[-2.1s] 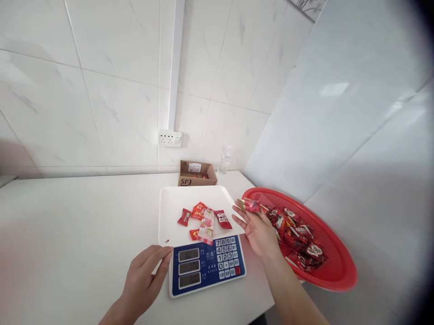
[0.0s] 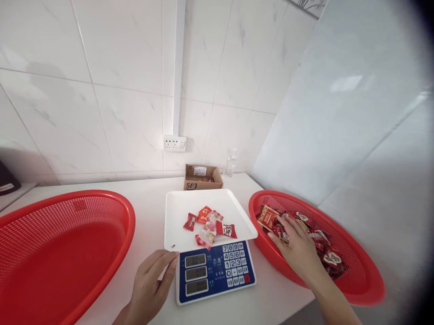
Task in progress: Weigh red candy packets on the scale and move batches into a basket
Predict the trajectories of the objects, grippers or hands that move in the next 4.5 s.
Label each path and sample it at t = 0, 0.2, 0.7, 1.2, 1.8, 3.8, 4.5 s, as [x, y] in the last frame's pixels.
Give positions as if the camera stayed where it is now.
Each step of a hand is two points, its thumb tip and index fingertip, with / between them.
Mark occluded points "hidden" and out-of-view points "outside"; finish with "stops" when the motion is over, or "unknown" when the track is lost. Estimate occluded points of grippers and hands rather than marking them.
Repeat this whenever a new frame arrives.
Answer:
small dark red candy packet: [191, 221] [191, 221] [191, 221] [191, 220] [192, 219] [71, 297] [71, 297]
long pink and white candy packet: [210, 229] [210, 229] [210, 229] [210, 229] [210, 229] [210, 229] [211, 214]
left hand: [173, 261]/[179, 257] [175, 259]/[172, 236] [205, 231]/[198, 202] [232, 235]/[219, 209] [196, 221]/[199, 209] [135, 226]/[132, 217] [210, 231]/[216, 226]
right hand: [271, 230]/[276, 217] [266, 236]/[265, 222] [262, 247]/[257, 230] [262, 248]/[256, 232] [261, 248]/[255, 233] [262, 248]/[256, 234] [259, 241]/[253, 228]

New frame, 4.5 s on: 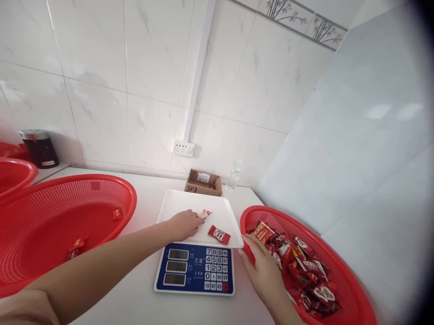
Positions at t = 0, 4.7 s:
right hand: [242, 249]/[240, 238] [277, 276]/[267, 275]

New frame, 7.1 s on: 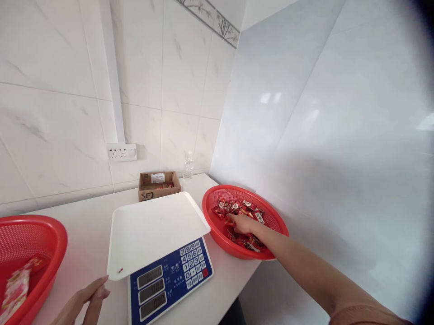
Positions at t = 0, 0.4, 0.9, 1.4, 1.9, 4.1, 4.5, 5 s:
handful of red candy packets: [231, 222] [224, 197] [167, 217] [166, 227] [169, 228] [166, 233] stops
red candy packet with round logo: hidden hidden hidden hidden hidden hidden [228, 216] [225, 206]
right hand: [230, 227]/[228, 221] [224, 200]/[216, 190] [156, 225]/[158, 214] [158, 223]/[161, 206] [155, 220]/[157, 207] [227, 226]/[227, 223] [224, 218]/[224, 216] [221, 210]/[220, 211]

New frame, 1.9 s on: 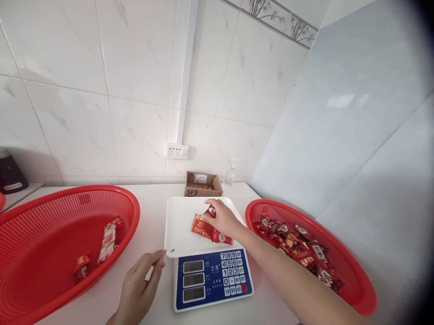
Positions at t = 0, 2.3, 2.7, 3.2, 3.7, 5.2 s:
red candy packet with round logo: hidden hidden [274, 236] [273, 223] [221, 222] [192, 223]
right hand: [203, 215]/[204, 204] [272, 246]/[271, 242] [268, 236]/[268, 234] [269, 226]/[266, 227] [216, 225]/[214, 223] [205, 244]/[199, 240]

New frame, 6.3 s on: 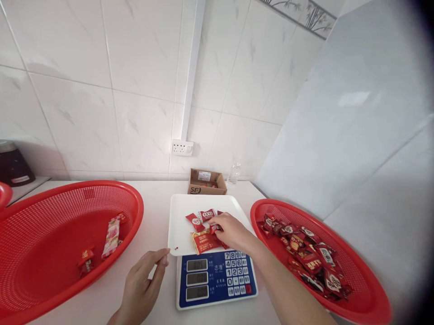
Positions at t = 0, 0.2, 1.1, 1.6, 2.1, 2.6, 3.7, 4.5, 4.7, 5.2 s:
red candy packet with round logo: [195, 221] [195, 221] [195, 221] [194, 221] [202, 219] [211, 225] stops
left hand: [164, 260]/[169, 253] [165, 260]/[169, 252] [163, 261]/[169, 254] [163, 260]/[169, 252] [163, 261]/[169, 253] [165, 261]/[170, 254] [164, 261]/[169, 254] [161, 255]/[155, 238] [160, 255]/[156, 240] [162, 255]/[161, 242]
right hand: [217, 230]/[206, 226] [218, 230]/[208, 226] [211, 212]/[205, 206] [187, 224]/[189, 217] [205, 215]/[196, 215] [216, 220]/[205, 221] [253, 205]/[249, 210] [280, 225]/[276, 235] [272, 222]/[280, 240] [241, 175]/[262, 183]

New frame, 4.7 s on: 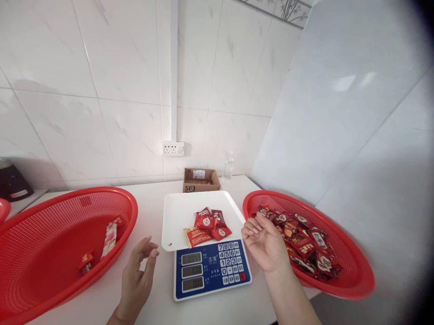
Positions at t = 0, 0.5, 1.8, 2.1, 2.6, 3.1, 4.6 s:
left hand: [154, 252]/[150, 239] [155, 252]/[154, 240] [157, 253]/[156, 241] [158, 253]/[157, 241] [157, 251]/[157, 240] [157, 252]/[156, 240] [208, 247]/[207, 228]
right hand: [256, 211]/[265, 227] [222, 170]/[240, 175] [202, 212]/[207, 209] [202, 222]/[203, 218] [197, 214]/[198, 216] [202, 205]/[201, 208] [267, 249]/[264, 241]

